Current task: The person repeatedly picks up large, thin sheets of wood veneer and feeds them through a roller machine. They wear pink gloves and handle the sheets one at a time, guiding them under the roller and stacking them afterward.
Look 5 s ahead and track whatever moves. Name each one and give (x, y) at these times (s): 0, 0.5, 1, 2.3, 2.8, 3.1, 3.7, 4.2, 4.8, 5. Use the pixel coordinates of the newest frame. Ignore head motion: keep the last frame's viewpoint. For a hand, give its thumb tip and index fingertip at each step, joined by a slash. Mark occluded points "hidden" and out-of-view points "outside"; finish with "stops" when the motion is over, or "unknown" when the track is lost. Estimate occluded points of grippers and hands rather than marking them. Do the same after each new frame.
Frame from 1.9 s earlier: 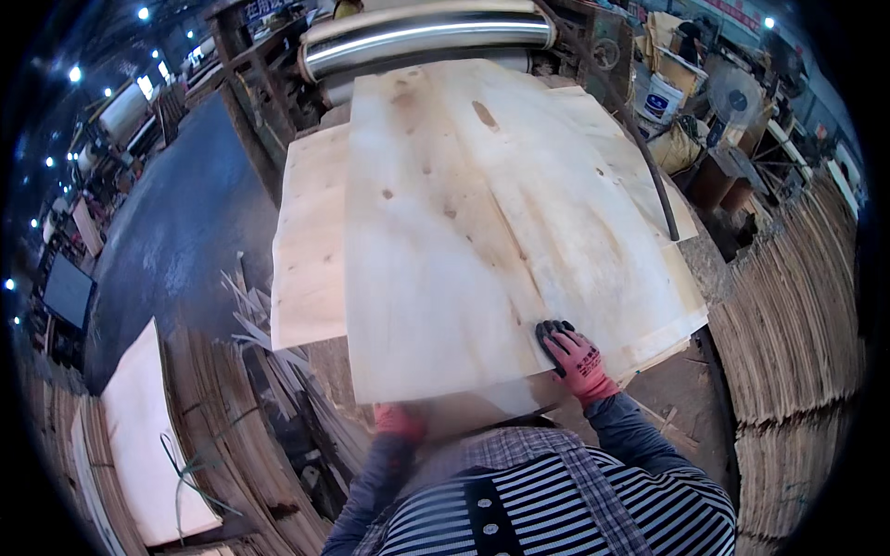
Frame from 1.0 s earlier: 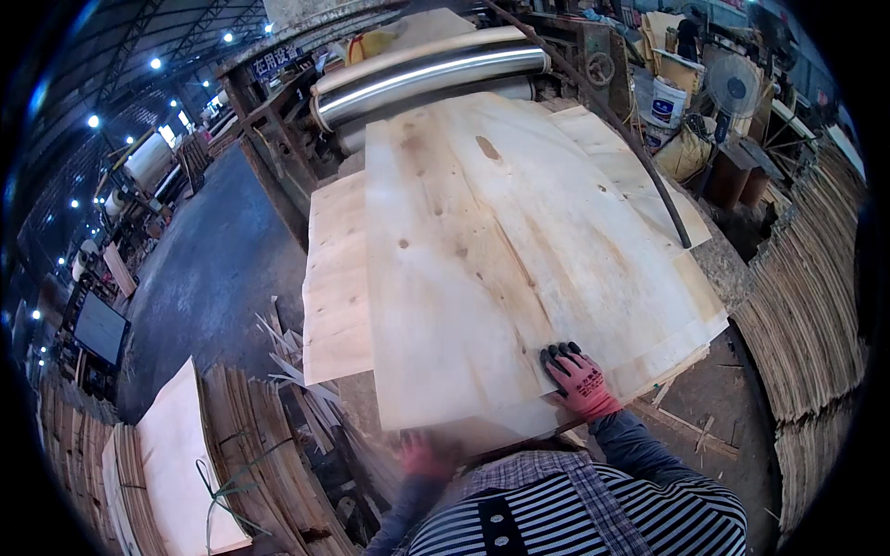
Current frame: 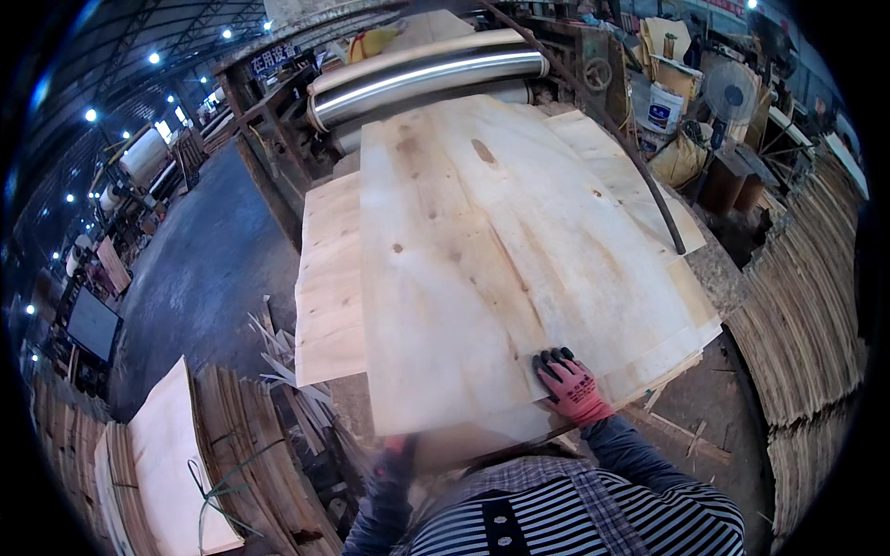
pale veneer sheet with oval brown mark: (494, 253) (488, 252) (489, 253) (476, 191) stops
right hand: (542, 400)/(541, 370) (541, 401)/(541, 371) (541, 400)/(541, 370) (516, 328)/(508, 304) stops

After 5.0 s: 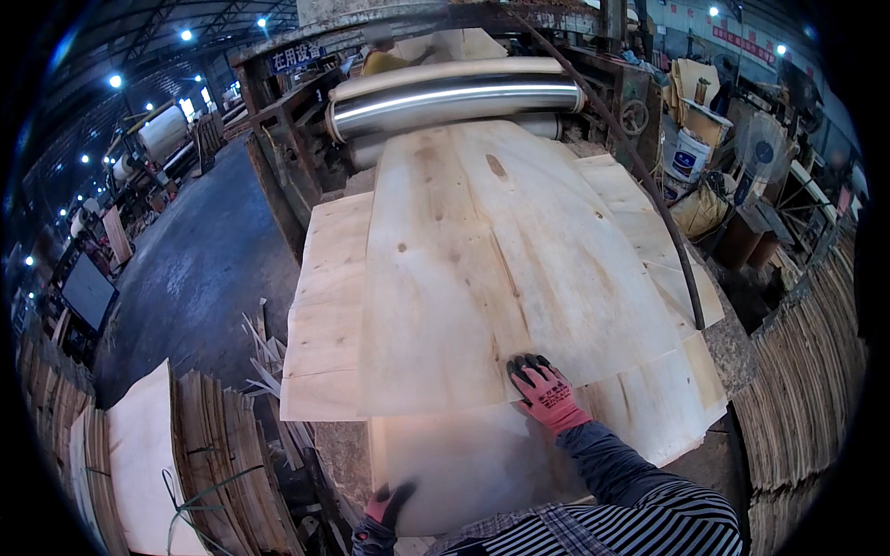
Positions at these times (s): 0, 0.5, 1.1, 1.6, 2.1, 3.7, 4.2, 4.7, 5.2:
pale veneer sheet with oval brown mark: (501, 250) (501, 248) (481, 216) (438, 170) hidden hidden hidden hidden hidden
pale veneer sheet with dark knots: (476, 461) (478, 456) (482, 381) (450, 348) (442, 432) (383, 199) hidden hidden hidden
pale veneer sheet with reddish patch: hidden hidden hidden hidden (367, 462) (458, 405) (479, 289) (466, 222) hidden
pale veneer sheet with two reddish patches: hidden hidden hidden hidden hidden hidden (484, 465) (499, 396) (495, 406)
left hand: (409, 489)/(407, 482) (406, 488)/(409, 482) (407, 494)/(408, 487) (409, 486)/(409, 480) (442, 524)/(453, 484) (397, 519)/(428, 501) (402, 496)/(376, 474) (390, 480)/(391, 475) (442, 524)/(438, 480)
right hand: (519, 402)/(514, 376) (518, 401)/(516, 374) (504, 335)/(497, 309) (474, 413)/(469, 367) (607, 504)/(620, 471) (603, 531)/(615, 496) (548, 423)/(547, 384) (503, 330)/(510, 294) (588, 514)/(599, 474)

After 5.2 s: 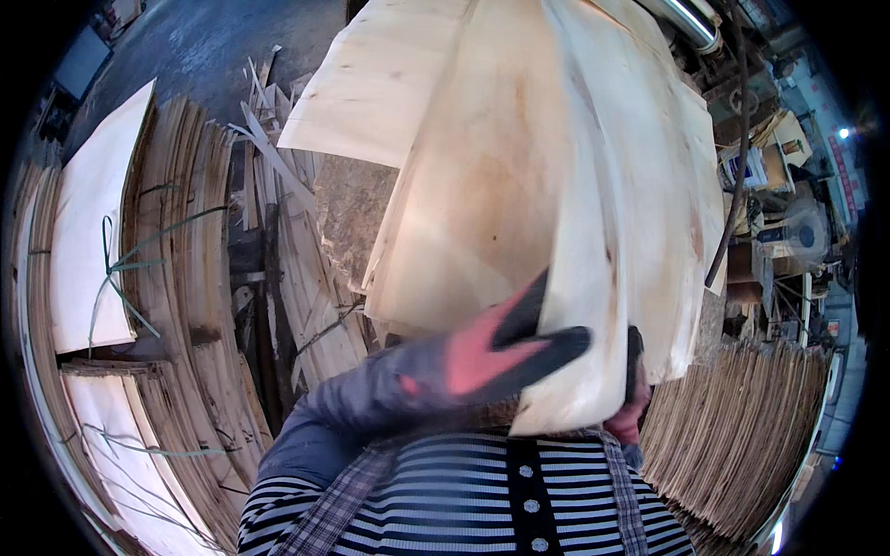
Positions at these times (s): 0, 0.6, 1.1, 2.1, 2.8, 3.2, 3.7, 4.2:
pale veneer sheet with two reddish patches: (605, 208) (612, 94) (638, 52) hidden hidden hidden hidden hidden
pale veneer sheet with rust-brown blotch: (480, 181) (540, 243) (572, 193) (639, 130) (664, 53) (667, 14) hidden hidden
pale veneer sheet with reddish streak: hidden hidden hidden hidden (536, 197) (604, 172) (597, 204) (616, 83)
pale veneer sheet with tan streaks: hidden hidden hidden hidden hidden hidden (454, 227) (536, 228)
left hand: (519, 323)/(520, 262) (414, 267)/(390, 228) (393, 258)/(378, 233) (426, 252)/(410, 222) (403, 249)/(390, 234) (447, 236)/(451, 231) (428, 271)/(409, 228) (391, 269)/(374, 230)
right hand: (603, 380)/(630, 342) (594, 230)/(612, 194) (570, 154)/(597, 128) (592, 334)/(613, 289) (579, 134)/(599, 109) (532, 354)/(555, 305) (604, 415)/(629, 373) (585, 202)/(604, 173)

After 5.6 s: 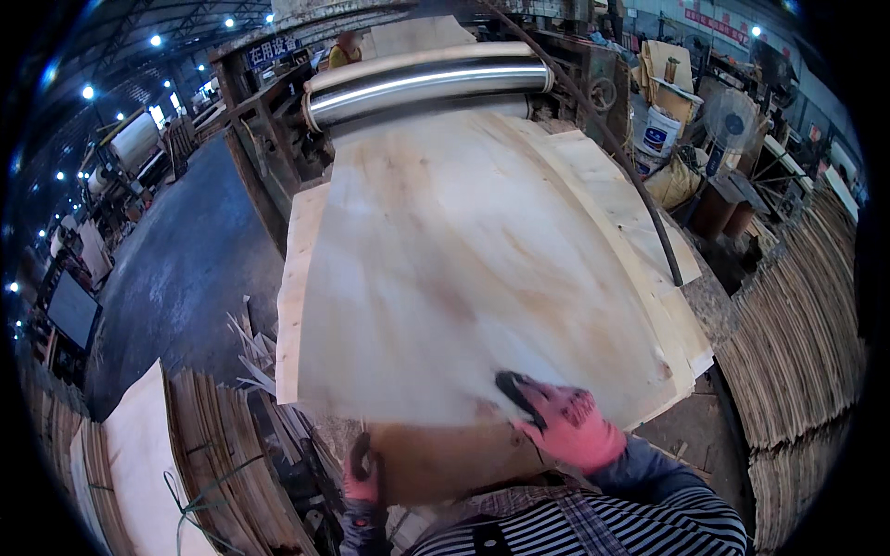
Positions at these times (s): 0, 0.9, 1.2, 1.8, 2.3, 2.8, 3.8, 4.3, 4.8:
pale veneer sheet with tan streaks: (473, 264) (414, 152) hidden hidden hidden hidden hidden hidden hidden
tan veneer sheet with small knots: (445, 459) (473, 301) (475, 331) (467, 302) (459, 224) (492, 281) (478, 308) (468, 298) (554, 224)
thin veneer scrap strip: hidden hidden hidden hidden hidden hidden hidden (185, 380) (234, 409)
left hand: (377, 460)/(361, 441) (384, 452)/(390, 446) (464, 443)/(477, 418) (372, 467)/(344, 444) (391, 451)/(367, 434) (422, 475)/(417, 457) (196, 451)/(184, 445) (212, 475)/(213, 478) (278, 421)/(256, 411)
right hand: (517, 425)/(516, 379) (469, 408)/(454, 361) (560, 473)/(561, 431) (565, 436)/(550, 401) (499, 343)/(492, 308) (545, 460)/(536, 430) (578, 448)/(567, 423) (599, 426)/(591, 404) (659, 399)/(675, 370)

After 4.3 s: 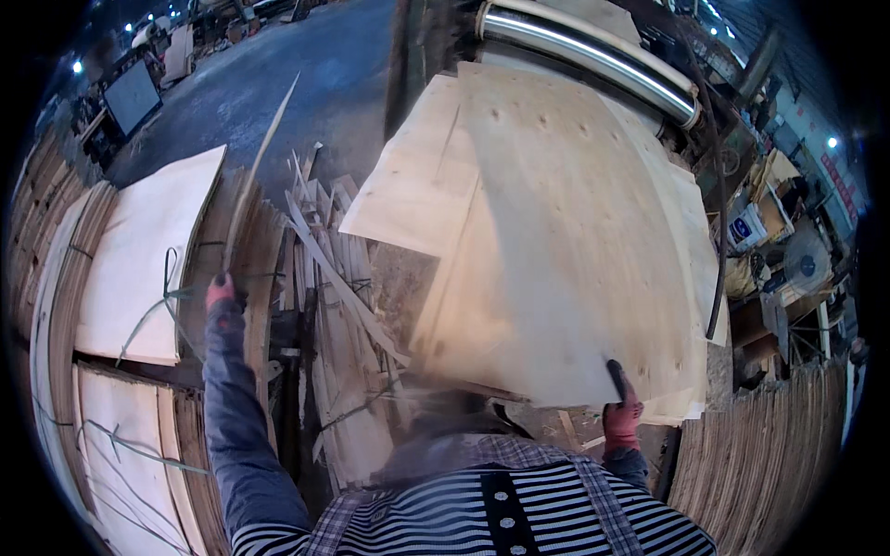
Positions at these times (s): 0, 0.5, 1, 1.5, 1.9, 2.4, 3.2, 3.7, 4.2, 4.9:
tan veneer sheet with small knots: (577, 229) (668, 218) (602, 236) (600, 246) (591, 244) (603, 238) (580, 232) (552, 246) hidden hidden
thin veneer scrap strip: (256, 167) (296, 213) hidden hidden hidden hidden hidden hidden hidden hidden
left hand: (223, 270)/(220, 275) (336, 244)/(315, 226) (491, 209)/(513, 234) (503, 336)/(512, 316) (460, 280)/(461, 276) (436, 299)/(429, 273) (428, 339)/(411, 311) (360, 477)/(330, 472) outside outside
right hand: (616, 398)/(621, 373) (671, 401)/(690, 387) (635, 415)/(644, 398) (584, 426)/(600, 397) (549, 396)/(564, 367) (548, 367)/(567, 332) (564, 351)/(576, 320) (534, 389)/(527, 351) (321, 539)/(277, 513) unknown

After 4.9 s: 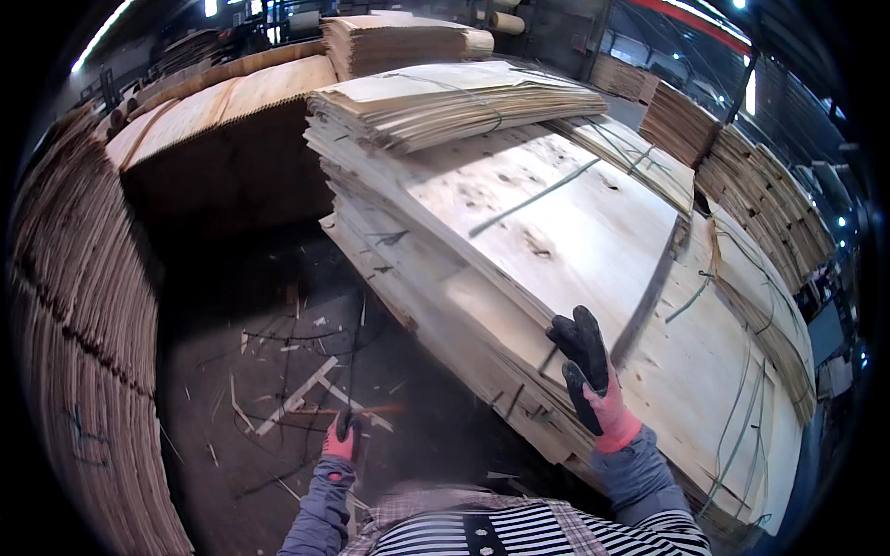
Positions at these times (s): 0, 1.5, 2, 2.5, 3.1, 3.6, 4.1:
veneer bundle tied with green strap: (452, 97) (456, 159) (450, 153) (471, 161) (482, 169) (498, 161) (471, 194)
left hand: (354, 422)/(347, 409) (310, 107)/(315, 110) (312, 99)/(314, 105) (315, 110)/(304, 124) (336, 113)/(330, 116) (343, 113)/(342, 120) (265, 154)/(279, 170)
right hand: (571, 379)/(585, 316) (421, 122)/(425, 137) (419, 151)/(428, 151) (552, 198)/(551, 195) (558, 136)/(563, 154) (548, 145)/(581, 168) (498, 214)/(532, 244)

